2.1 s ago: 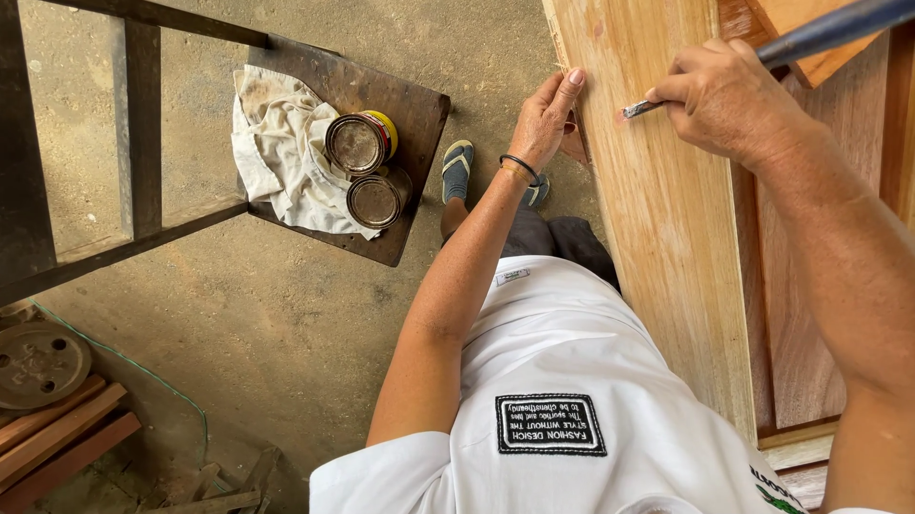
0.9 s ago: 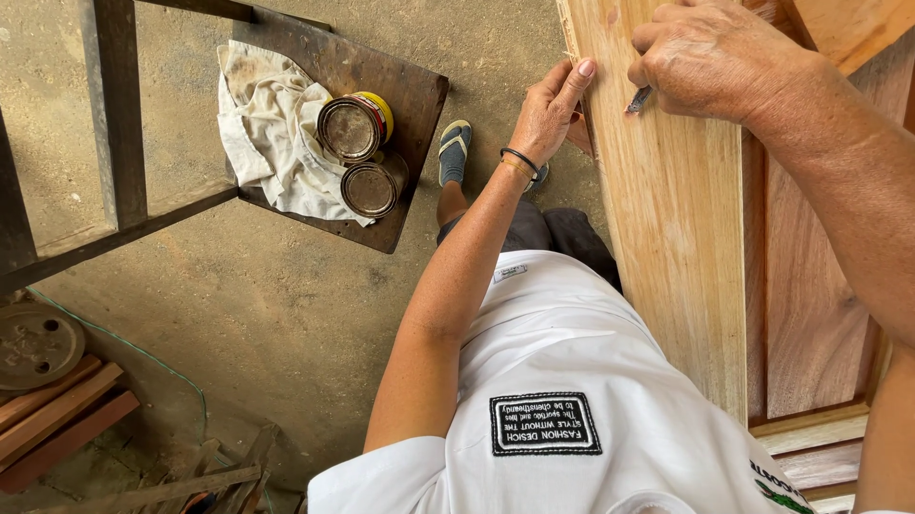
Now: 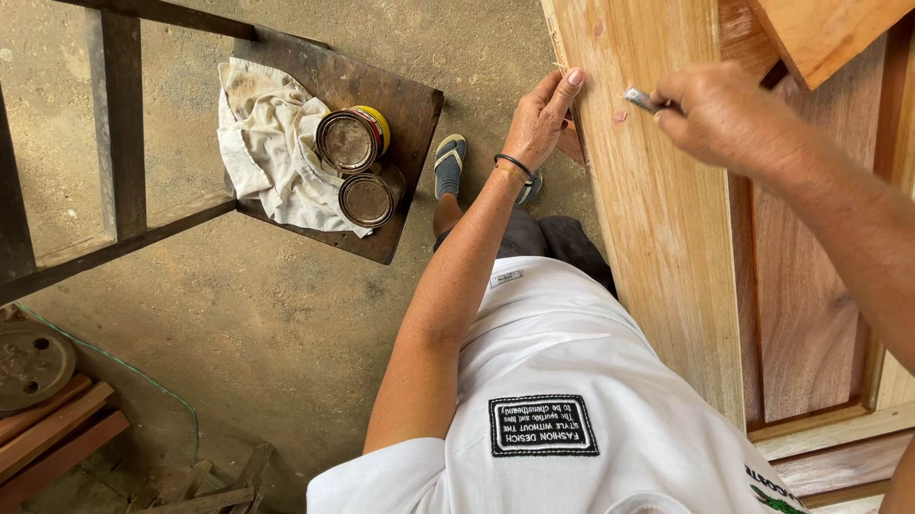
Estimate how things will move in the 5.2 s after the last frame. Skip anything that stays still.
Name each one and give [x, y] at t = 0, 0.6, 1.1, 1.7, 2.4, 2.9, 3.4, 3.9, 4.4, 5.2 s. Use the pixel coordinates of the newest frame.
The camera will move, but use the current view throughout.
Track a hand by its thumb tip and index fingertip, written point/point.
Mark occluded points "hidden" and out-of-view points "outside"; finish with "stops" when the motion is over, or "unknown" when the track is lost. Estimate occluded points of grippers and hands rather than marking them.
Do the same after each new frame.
blue-handled chisel: [679, 114] [701, 189] [768, 191] outside [883, 168] [812, 165] [844, 198] [834, 192] [818, 205] [673, 209]
square wooden board with pink putty: [826, 26] [826, 26] [826, 26] outside [726, 84] [673, 152] [641, 182] [647, 161] [633, 168] [427, 136]
left hand: [575, 78]/[587, 85] [577, 76]/[587, 86] [581, 35]/outside [782, 56]/[734, 56] [678, 28]/[659, 4] [620, 93]/[623, 75] [594, 121]/[600, 105] [577, 83]/[587, 78] [574, 96]/[589, 83] [383, 121]/[384, 109]
right hand: [661, 120]/[662, 120] [654, 136]/[652, 152] [746, 113]/[745, 119] outside outside/[907, 98] [788, 134]/[797, 132] [774, 163]/[774, 172] [812, 172]/[812, 156] [774, 183]/[775, 184] [639, 138]/[633, 125]

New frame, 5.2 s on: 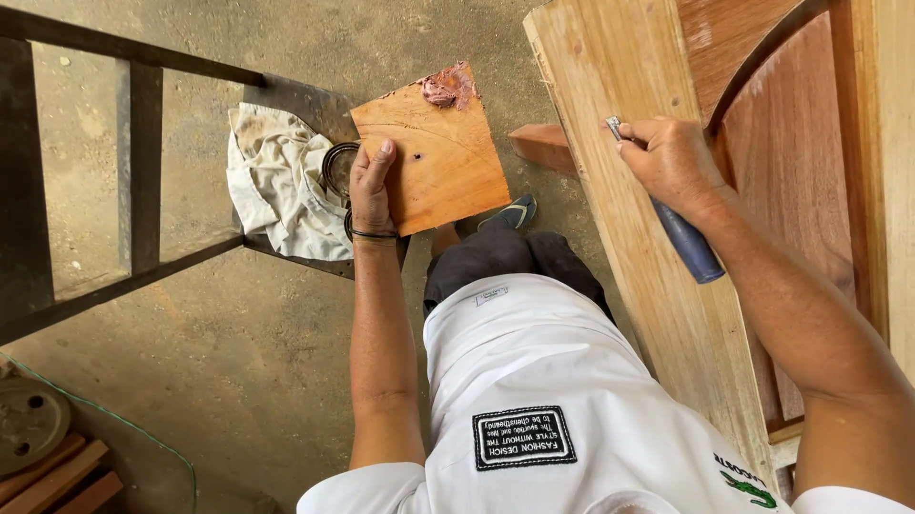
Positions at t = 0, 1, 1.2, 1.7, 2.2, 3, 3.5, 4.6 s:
blue-handled chisel: [662, 204] [680, 177] [679, 186] [679, 199] [731, 214] [695, 268] [698, 273] [741, 79]
square wooden board with pink putty: [430, 150] [417, 155] [421, 153] [421, 153] [483, 82] [702, 25] stops
left hand: [389, 141]/[388, 132] [377, 156]/[379, 141] [382, 155]/[384, 142] [383, 150]/[381, 139] [420, 85]/[431, 75] [621, 138]/[518, 74] [602, 99]/[563, 91] [593, 153]/[572, 102]
right hand: [623, 142]/[616, 132] [623, 130]/[614, 127] [624, 138]/[615, 139] [625, 151]/[619, 153] [657, 175]/[649, 176] [665, 206]/[662, 191] [669, 213]/[665, 196] [651, 122]/[634, 117]

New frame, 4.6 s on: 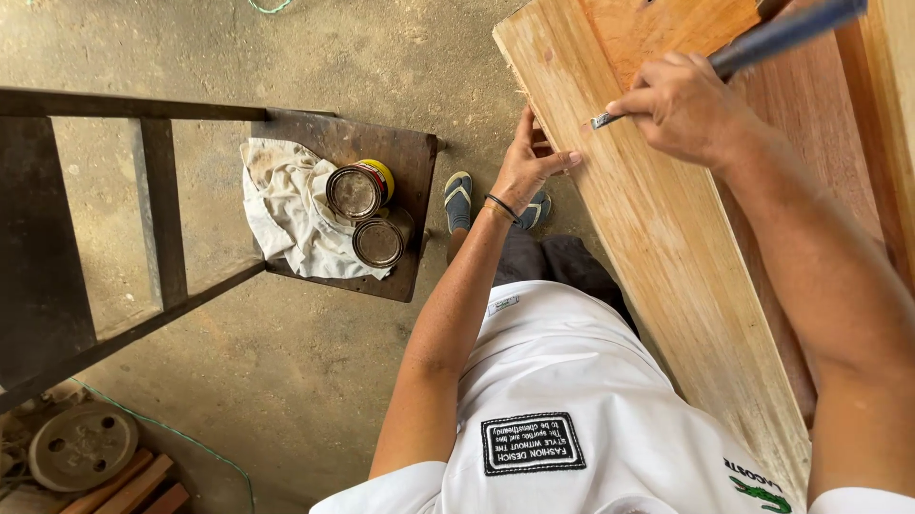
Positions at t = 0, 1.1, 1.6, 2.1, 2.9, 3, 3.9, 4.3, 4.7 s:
blue-handled chisel: [722, 63] [596, 54] [593, 47] [682, 100] [663, 199] [666, 202] [663, 185] [638, 194] [633, 213]
right hand: [633, 117]/[615, 113] [593, 117]/[602, 112] [590, 104]/[591, 105] [631, 99]/[626, 85] [608, 143]/[605, 144] [612, 147]/[607, 149] [613, 133]/[603, 130] [600, 137]/[594, 140] [587, 161]/[586, 165]

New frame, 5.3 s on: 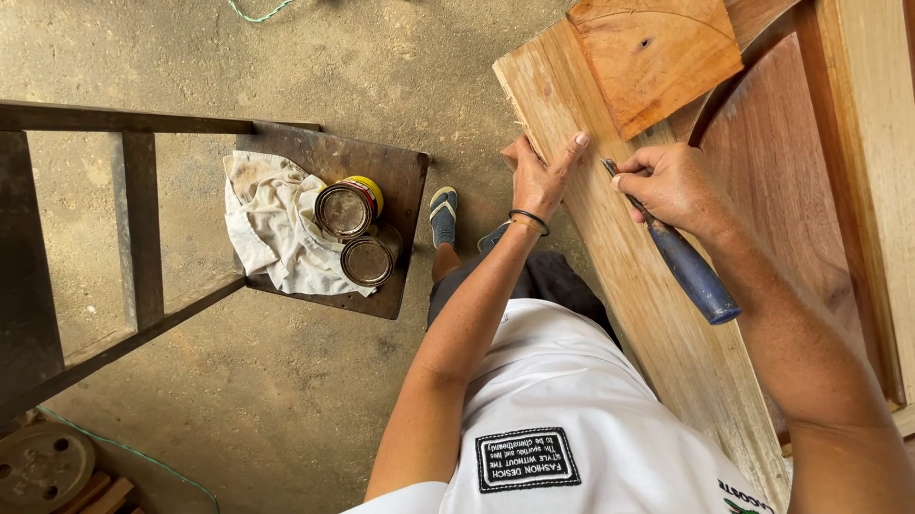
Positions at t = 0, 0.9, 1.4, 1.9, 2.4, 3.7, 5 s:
blue-handled chisel: [666, 240] [653, 221] [647, 226] [635, 238] [636, 232] [671, 245] [697, 274]
left hand: [583, 135]/[539, 134] [588, 210]/[538, 149] [586, 211]/[538, 149] [586, 208]/[537, 145] [589, 209]/[542, 144] [581, 194]/[542, 140] [576, 141]/[531, 130]
right hand: [621, 186]/[618, 181] [602, 174]/[597, 165] [597, 178]/[594, 169] [588, 193]/[583, 191] [588, 183]/[585, 180] [612, 209]/[606, 206] [641, 230]/[637, 224]

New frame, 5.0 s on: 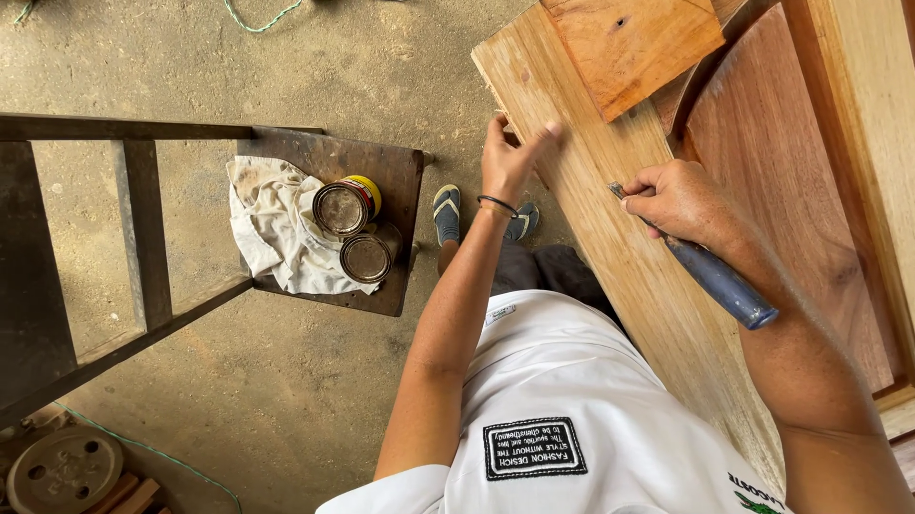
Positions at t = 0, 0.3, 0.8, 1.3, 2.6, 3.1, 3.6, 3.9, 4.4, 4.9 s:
blue-handled chisel: [685, 251] [685, 255] [685, 257] [686, 256] [693, 263] [693, 265] [696, 266] [660, 251] [630, 166] [681, 156]
left hand: [557, 122]/[515, 115] [587, 152]/[512, 102] [568, 133]/[509, 113] [528, 110]/[516, 117] [585, 134]/[511, 103] [589, 157]/[512, 109] [530, 132]/[505, 117] [578, 188]/[527, 124] [565, 189]/[522, 129] [568, 189]/[528, 127]
right hand: [626, 209]/[623, 203] [626, 215]/[622, 206] [626, 216]/[625, 209] [627, 217]/[625, 207] [639, 220]/[632, 212] [638, 223]/[632, 214] [642, 225]/[636, 215] [608, 202]/[604, 193] [599, 160]/[588, 145] [596, 159]/[589, 150]

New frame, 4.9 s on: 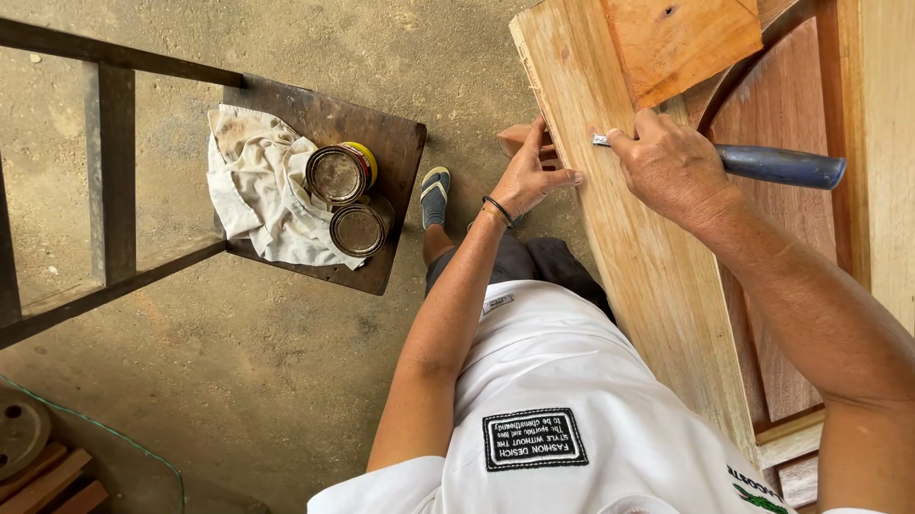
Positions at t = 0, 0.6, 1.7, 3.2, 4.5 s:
blue-handled chisel: [715, 157] [711, 153] [744, 154] [710, 269] [651, 425]
square wooden board with pink putty: [681, 26] [681, 26] [681, 26] [681, 26] [730, 67]
left hand: [590, 179]/[553, 112] [590, 180]/[557, 114] [601, 115]/[544, 107] [518, 144]/[486, 95] [668, 23]/outside
right hand: [628, 151]/[620, 140] [621, 151]/[622, 147] [651, 142]/[652, 145] [705, 242]/[688, 232] [688, 406]/[680, 398]

